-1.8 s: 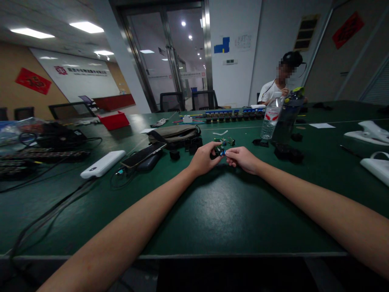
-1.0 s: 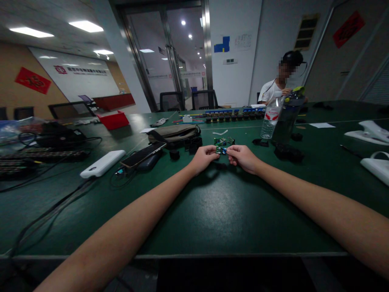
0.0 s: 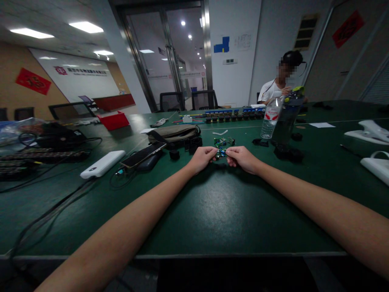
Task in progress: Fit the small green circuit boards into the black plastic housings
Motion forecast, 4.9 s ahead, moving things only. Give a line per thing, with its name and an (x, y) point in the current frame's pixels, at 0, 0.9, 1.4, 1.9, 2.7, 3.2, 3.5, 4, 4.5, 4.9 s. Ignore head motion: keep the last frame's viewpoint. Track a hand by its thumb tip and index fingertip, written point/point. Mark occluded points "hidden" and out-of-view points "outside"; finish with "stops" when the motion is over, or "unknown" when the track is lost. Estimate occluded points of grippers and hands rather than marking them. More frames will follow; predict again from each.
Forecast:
right hand: (222, 153)/(228, 159) (222, 152)/(226, 156) (222, 152)/(225, 156) (221, 153)/(226, 157) (223, 154)/(226, 156) (228, 156)/(222, 152) (224, 153)/(226, 158) stops

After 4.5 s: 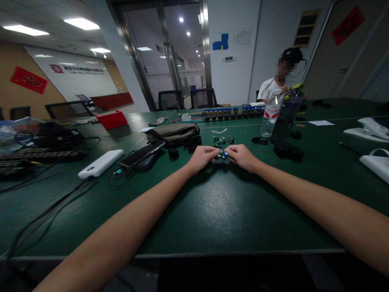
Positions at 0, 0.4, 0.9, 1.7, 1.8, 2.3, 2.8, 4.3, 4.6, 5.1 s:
small green circuit board: (222, 155) (222, 155) (217, 148) (220, 148) (220, 150) (222, 150) (221, 150) (220, 154) stops
left hand: (223, 152)/(222, 153) (223, 152)/(222, 153) (217, 144)/(216, 146) (220, 149)/(219, 145) (220, 150)/(220, 146) (221, 150)/(219, 149) (217, 156)/(221, 147) (219, 159)/(219, 153) stops
right hand: (223, 150)/(227, 158) (222, 150)/(226, 158) (222, 152)/(222, 153) (222, 151)/(222, 153) (222, 152)/(223, 155) (223, 152)/(229, 155) (223, 152)/(228, 155) (223, 160)/(219, 152) stops

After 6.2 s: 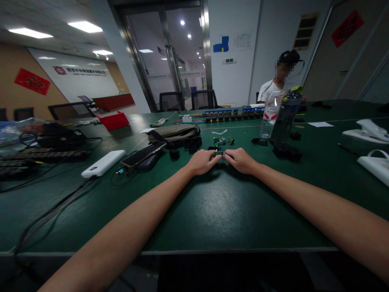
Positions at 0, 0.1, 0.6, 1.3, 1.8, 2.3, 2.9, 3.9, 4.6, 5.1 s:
left hand: (221, 156)/(215, 162) (220, 157)/(215, 162) (217, 153)/(215, 161) (219, 151)/(215, 157) (219, 151)/(215, 155) (218, 155)/(214, 163) (222, 166)/(215, 159) (221, 163)/(215, 160) (216, 165)/(213, 158) (146, 151)/(140, 151)
right hand: (222, 156)/(226, 163) (222, 156)/(227, 163) (223, 156)/(227, 165) (226, 151)/(229, 162) (223, 150)/(226, 160) (223, 157)/(224, 162) (222, 163)/(220, 159) (223, 162)/(219, 154) (224, 161)/(220, 154) (222, 161)/(222, 159)

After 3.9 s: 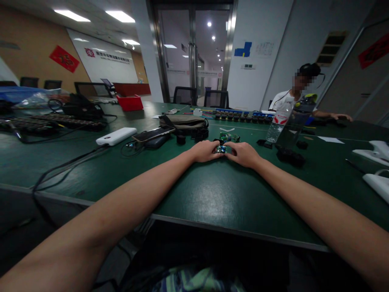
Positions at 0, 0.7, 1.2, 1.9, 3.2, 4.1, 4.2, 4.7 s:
smartphone: (153, 133) (153, 133) (153, 137) (152, 124) (148, 126) (150, 136) stops
left hand: (223, 155)/(217, 151) (218, 156)/(216, 150) (155, 131)/(150, 131) (155, 129)/(160, 123) (146, 118)/(155, 125) (156, 127)/(141, 134) (157, 123)/(146, 130) (223, 147)/(219, 147)

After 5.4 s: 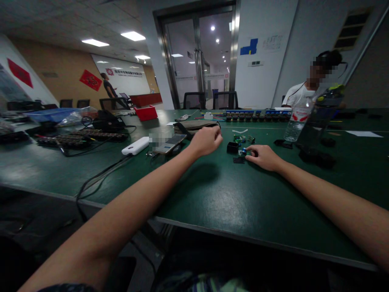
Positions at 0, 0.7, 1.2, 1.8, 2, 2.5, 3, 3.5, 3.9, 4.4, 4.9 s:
left hand: (220, 136)/(220, 139) (158, 145)/(168, 148) (162, 134)/(170, 136) (165, 135)/(172, 136) (165, 135)/(173, 137) (168, 135)/(176, 137) (165, 136)/(173, 139) stops

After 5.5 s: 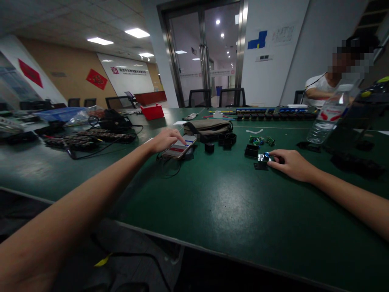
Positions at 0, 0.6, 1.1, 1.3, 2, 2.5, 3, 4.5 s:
small green circuit board: (264, 157) (264, 158) (263, 158) (263, 157) (263, 157) (264, 154) (261, 153) (255, 158)
flat black plastic housing cover: (261, 166) (261, 166) (261, 166) (261, 166) (261, 166) (261, 166) hidden (266, 157)
left hand: (175, 141)/(185, 145) (177, 139)/(186, 142) (177, 131)/(180, 134) (177, 131)/(177, 132) (238, 156)/(233, 161) (262, 161)/(256, 150) (262, 160)/(260, 153) (255, 163)/(253, 156)
right hand: (268, 162)/(266, 161) (267, 162)/(266, 160) (267, 162)/(265, 159) (267, 162)/(265, 160) (267, 161)/(265, 160) (267, 159)/(266, 158) (264, 159)/(260, 154) (273, 158)/(266, 156)

